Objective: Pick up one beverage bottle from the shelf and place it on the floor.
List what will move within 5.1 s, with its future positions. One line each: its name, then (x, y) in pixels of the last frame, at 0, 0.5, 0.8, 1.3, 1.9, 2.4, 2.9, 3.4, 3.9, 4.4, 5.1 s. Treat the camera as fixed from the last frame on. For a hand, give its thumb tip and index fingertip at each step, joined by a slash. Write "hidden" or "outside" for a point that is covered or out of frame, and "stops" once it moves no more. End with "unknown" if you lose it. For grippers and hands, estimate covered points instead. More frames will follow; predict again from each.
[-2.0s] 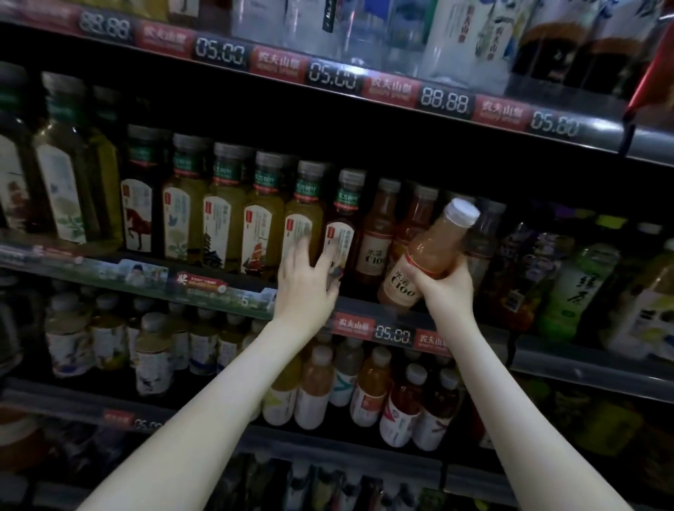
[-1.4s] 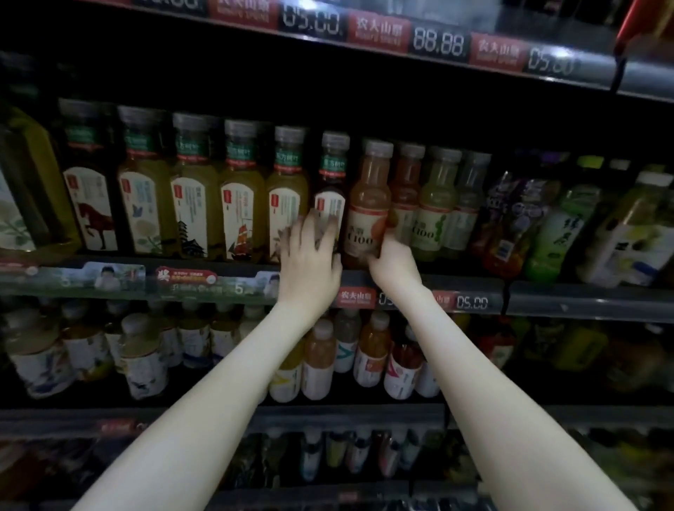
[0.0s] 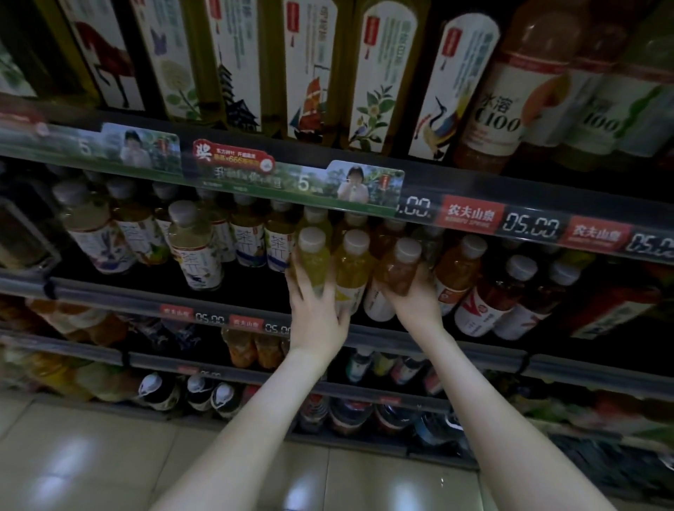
red herbal tea bottle with red cap: (606, 311) (606, 311) (606, 311) (606, 311) (613, 296) outside outside outside (618, 486) (588, 467) (563, 486)
iced black tea bottle with yellow cap: hidden hidden hidden hidden (526, 393) (526, 393) (526, 393) (526, 393) (526, 393) (529, 384) (529, 425)
left hand: (348, 305)/(331, 259) (383, 330)/(390, 270) (413, 337)/(420, 282) (466, 339)/(477, 290) (536, 356)/(552, 307) (663, 449)/(640, 365) outside outside/(626, 505) (560, 423)/(560, 387) (557, 393)/(533, 380) (553, 426)/(543, 420)
right hand: (377, 277)/(400, 262) (389, 275)/(388, 274) (482, 300)/(514, 255) (504, 310)/(528, 264) (579, 296)/(653, 303) outside outside outside (638, 466)/(655, 474) (610, 451)/(625, 458) (584, 483)/(594, 481)

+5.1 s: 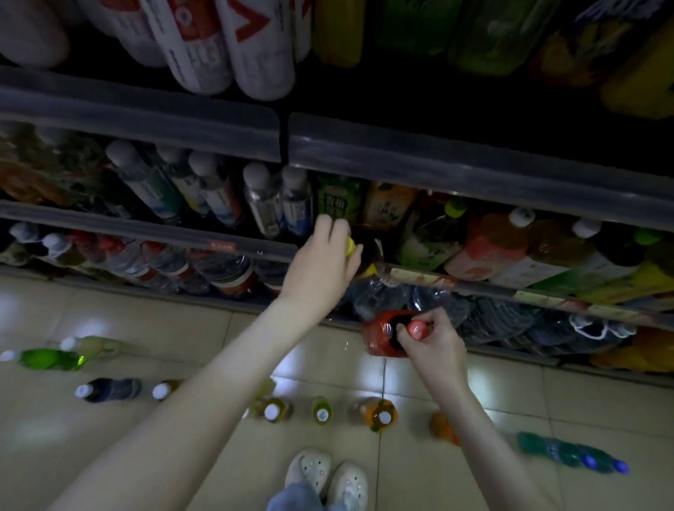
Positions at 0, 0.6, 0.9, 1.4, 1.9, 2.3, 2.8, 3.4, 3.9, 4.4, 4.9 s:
red herbal tea bottle with red cap: (392, 334) (327, 378) (333, 385) stops
iced black tea bottle with yellow cap: (358, 263) (283, 373) (284, 378) (324, 389) (470, 206) (666, 90) (557, 76) (583, 75) stops
green tea bottle with green cap: (432, 234) (432, 234) (432, 234) (432, 234) (432, 234) (432, 234) (432, 234) (432, 234) (427, 236) (442, 265) (485, 341)
left hand: (354, 251)/(339, 242) (282, 378)/(274, 371) (282, 379)/(273, 369) (314, 381)/(294, 266) (519, 278)/(469, 25) outside (651, 63)/outside (447, 200)/(446, 156) (397, 278)/(399, 246) (434, 303)/(411, 241) (588, 370)/(467, 248)
right hand: (399, 326)/(413, 324) (330, 378)/(341, 373) (299, 394)/(329, 354) (287, 461)/(338, 321) (574, 227)/outside outside (669, 39)/outside (500, 232)/(517, 199) (431, 216)/(458, 196) (453, 255)/(471, 249) (591, 151)/(565, 140)

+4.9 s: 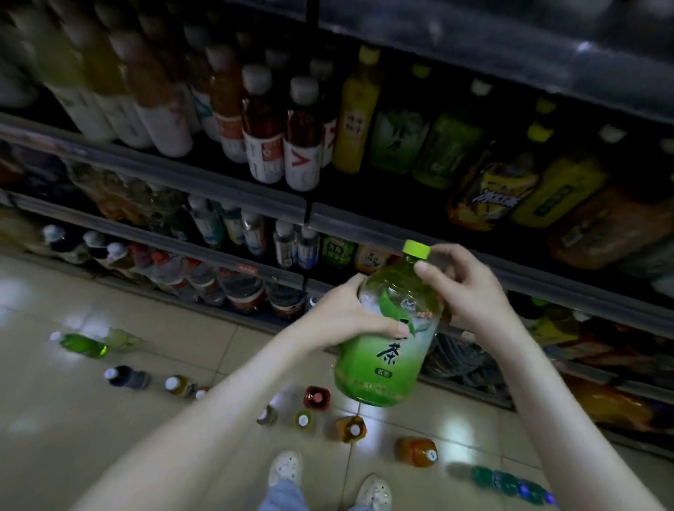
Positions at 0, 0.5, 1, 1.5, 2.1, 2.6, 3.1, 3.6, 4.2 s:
red herbal tea bottle with red cap: (316, 398) (316, 398) (316, 398) (316, 398) (316, 398) (316, 398) (312, 397) (353, 390) (390, 304)
green tea bottle with green cap: (388, 332) (407, 204) (399, 178) (396, 158) (379, 158) stops
left hand: (408, 336)/(387, 290) (401, 248)/(403, 145) (400, 185)/(384, 131) (384, 159)/(368, 115) (429, 244)/(425, 206) (303, 392)/(306, 374) (302, 414)/(301, 394) (357, 410)/(354, 369) (390, 319)/(383, 282)
right hand: (415, 260)/(420, 251) (371, 253)/(430, 175) (379, 192)/(425, 155) (394, 203)/(411, 183) (452, 251)/(459, 232) (338, 404)/(320, 382) (313, 398)/(316, 389) (351, 388)/(362, 385) (388, 315)/(396, 296)

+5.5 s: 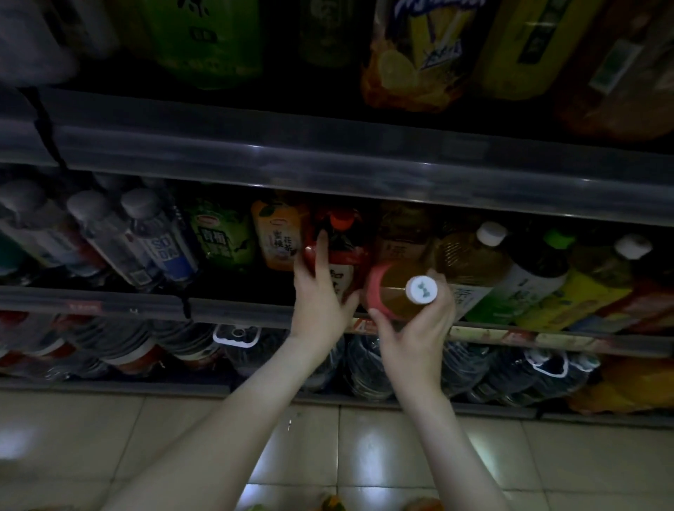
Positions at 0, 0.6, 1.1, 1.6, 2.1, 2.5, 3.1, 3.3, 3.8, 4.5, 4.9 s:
peach drink bottle with pink label: (398, 290) (397, 302) (445, 337) hidden hidden hidden hidden hidden hidden hidden outside
left hand: (364, 290)/(320, 228) (367, 310)/(347, 245) (462, 412)/(412, 294) unknown
right hand: (372, 309)/(431, 272) (387, 299)/(400, 277) (432, 304)/(453, 278) unknown

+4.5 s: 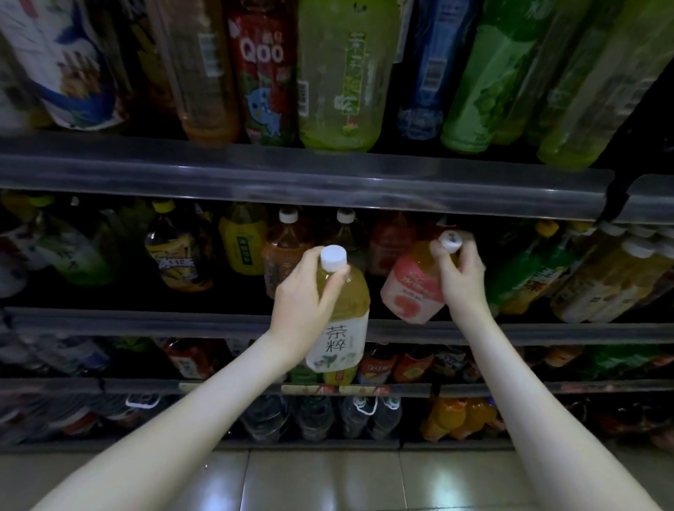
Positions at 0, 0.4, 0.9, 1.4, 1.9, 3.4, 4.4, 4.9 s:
peach drink bottle with pink label: (419, 281) (391, 271) (391, 266) stops
pale tea bottle with white label: (337, 314) (292, 318) (262, 325) (166, 369) (163, 379) (203, 360) (219, 357) (227, 355)
left hand: (341, 267)/(332, 252) (293, 277)/(284, 264) (267, 282)/(262, 271) (185, 353)/(189, 337) (183, 397)/(181, 356) (221, 364)/(206, 345) outside/(259, 501) outside
right hand: (434, 239)/(438, 236) (373, 254)/(394, 235) (376, 259)/(415, 228) (185, 410)/(201, 339) (177, 412)/(208, 370) (240, 374)/(247, 350) outside outside

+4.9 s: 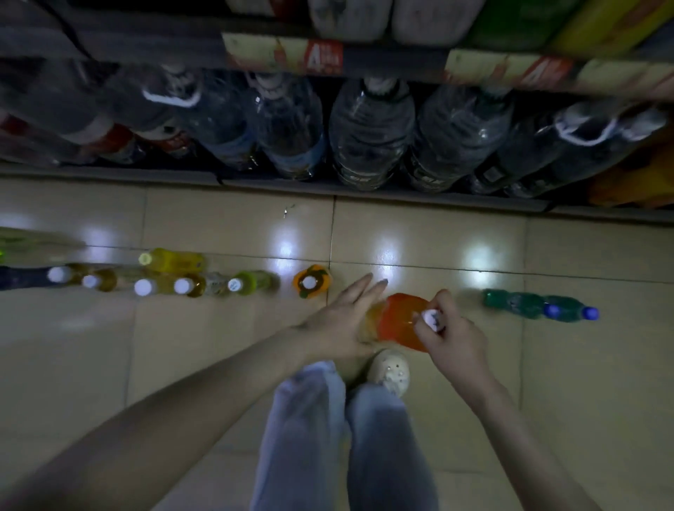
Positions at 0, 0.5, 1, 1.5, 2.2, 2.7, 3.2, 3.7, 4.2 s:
orange juice bottle with white cap: (400, 320) hidden hidden hidden hidden hidden hidden hidden outside

